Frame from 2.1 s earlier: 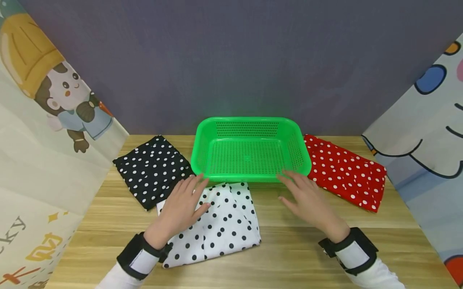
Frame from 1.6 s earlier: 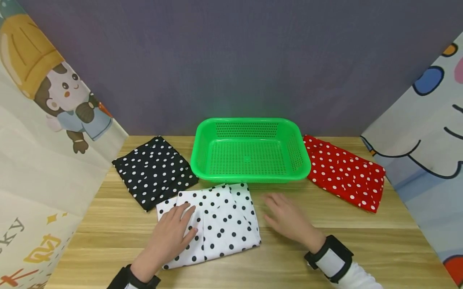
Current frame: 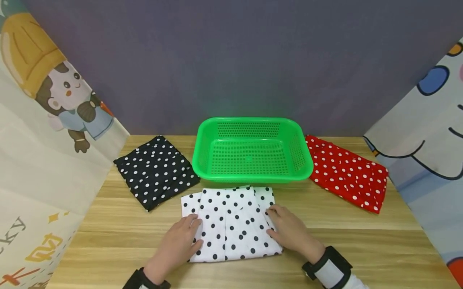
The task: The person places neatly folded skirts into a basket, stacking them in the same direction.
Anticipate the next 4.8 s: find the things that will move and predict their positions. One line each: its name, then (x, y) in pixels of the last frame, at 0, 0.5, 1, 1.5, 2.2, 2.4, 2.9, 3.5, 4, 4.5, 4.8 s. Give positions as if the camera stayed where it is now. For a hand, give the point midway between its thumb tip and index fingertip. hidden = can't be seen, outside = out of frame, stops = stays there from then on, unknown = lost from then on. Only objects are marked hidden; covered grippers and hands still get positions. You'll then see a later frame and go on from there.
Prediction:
white skirt with black polka dots: (231, 225) (249, 221) (255, 221) stops
left hand: (202, 233) (220, 227) (227, 227) (224, 221) (217, 216) (218, 216) (220, 215) (219, 213) (219, 214) stops
right hand: (269, 222) (286, 221) (294, 221) (294, 219) (296, 211) (296, 212) (295, 212) (293, 212) (295, 214) (299, 214) (301, 216)

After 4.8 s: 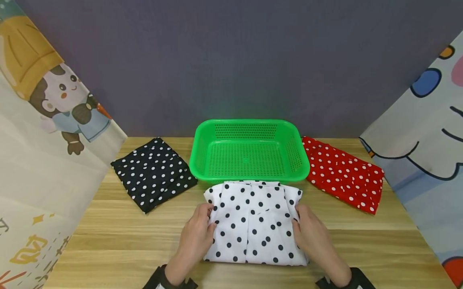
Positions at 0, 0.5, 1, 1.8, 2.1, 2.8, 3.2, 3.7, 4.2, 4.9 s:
white skirt with black polka dots: (254, 222) (254, 204) (252, 189) (253, 177) (253, 171) (253, 158) (252, 152) (253, 146) (252, 149) (249, 153)
left hand: (214, 217) (215, 200) (214, 181) (214, 169) (215, 162) (217, 149) (216, 143) (218, 138) (218, 142) (222, 141)
right hand: (298, 217) (298, 200) (295, 183) (293, 168) (293, 163) (292, 150) (288, 144) (288, 136) (285, 139) (280, 145)

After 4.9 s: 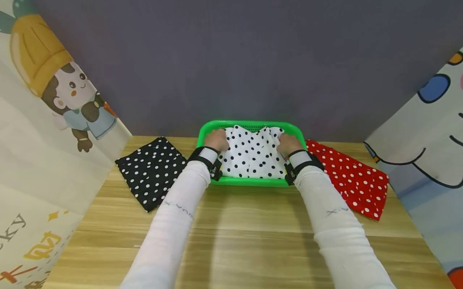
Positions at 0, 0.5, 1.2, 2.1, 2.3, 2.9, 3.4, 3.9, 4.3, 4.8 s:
left hand: (226, 142) (226, 145) (228, 151) (224, 153) (218, 154) (217, 166) (209, 183) (202, 198) (184, 190) (156, 172)
right hand: (283, 147) (283, 152) (278, 155) (279, 153) (282, 155) (287, 164) (288, 181) (290, 200) (286, 208) (281, 211)

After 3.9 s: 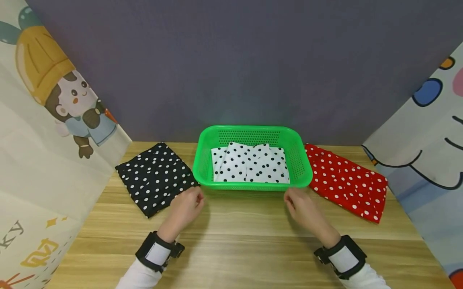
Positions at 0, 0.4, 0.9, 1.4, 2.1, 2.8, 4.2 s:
black skirt with white polka dots: (157, 178) (157, 178) (157, 178) (157, 179) (159, 189) (167, 206) (194, 228)
left hand: (202, 202) (184, 194) (156, 176) (155, 176) (156, 185) (162, 204) (190, 228)
right hand: (289, 203) (285, 211) (281, 214) (278, 216) (274, 217) (252, 222) (222, 236)

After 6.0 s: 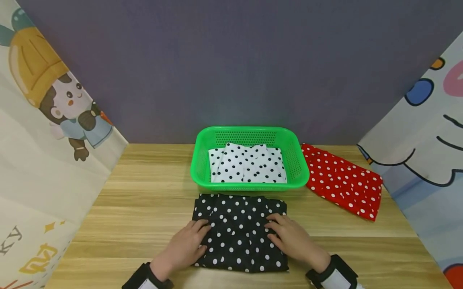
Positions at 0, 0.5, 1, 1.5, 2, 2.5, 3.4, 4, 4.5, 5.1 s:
black skirt with white polka dots: (239, 233) (247, 231) (249, 230) (249, 230) (249, 230) (249, 230) (249, 231) (249, 231) (249, 230) (249, 216)
left hand: (210, 238) (218, 238) (220, 238) (219, 228) (214, 218) (214, 219) (216, 218) (213, 221) (212, 225) (212, 212)
right hand: (269, 235) (277, 234) (279, 231) (282, 223) (287, 215) (289, 217) (285, 218) (287, 219) (289, 222) (290, 208)

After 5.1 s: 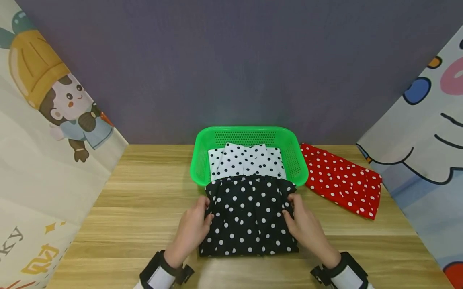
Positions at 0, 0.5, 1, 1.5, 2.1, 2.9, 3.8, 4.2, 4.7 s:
black skirt with white polka dots: (249, 215) (249, 203) (248, 193) (248, 180) (247, 164) (248, 152) (247, 156) (246, 160) (246, 164)
left hand: (212, 212) (212, 199) (212, 186) (213, 170) (215, 153) (217, 143) (216, 147) (218, 151) (220, 153)
right hand: (289, 207) (288, 194) (286, 182) (285, 167) (283, 151) (282, 138) (279, 143) (278, 148) (276, 151)

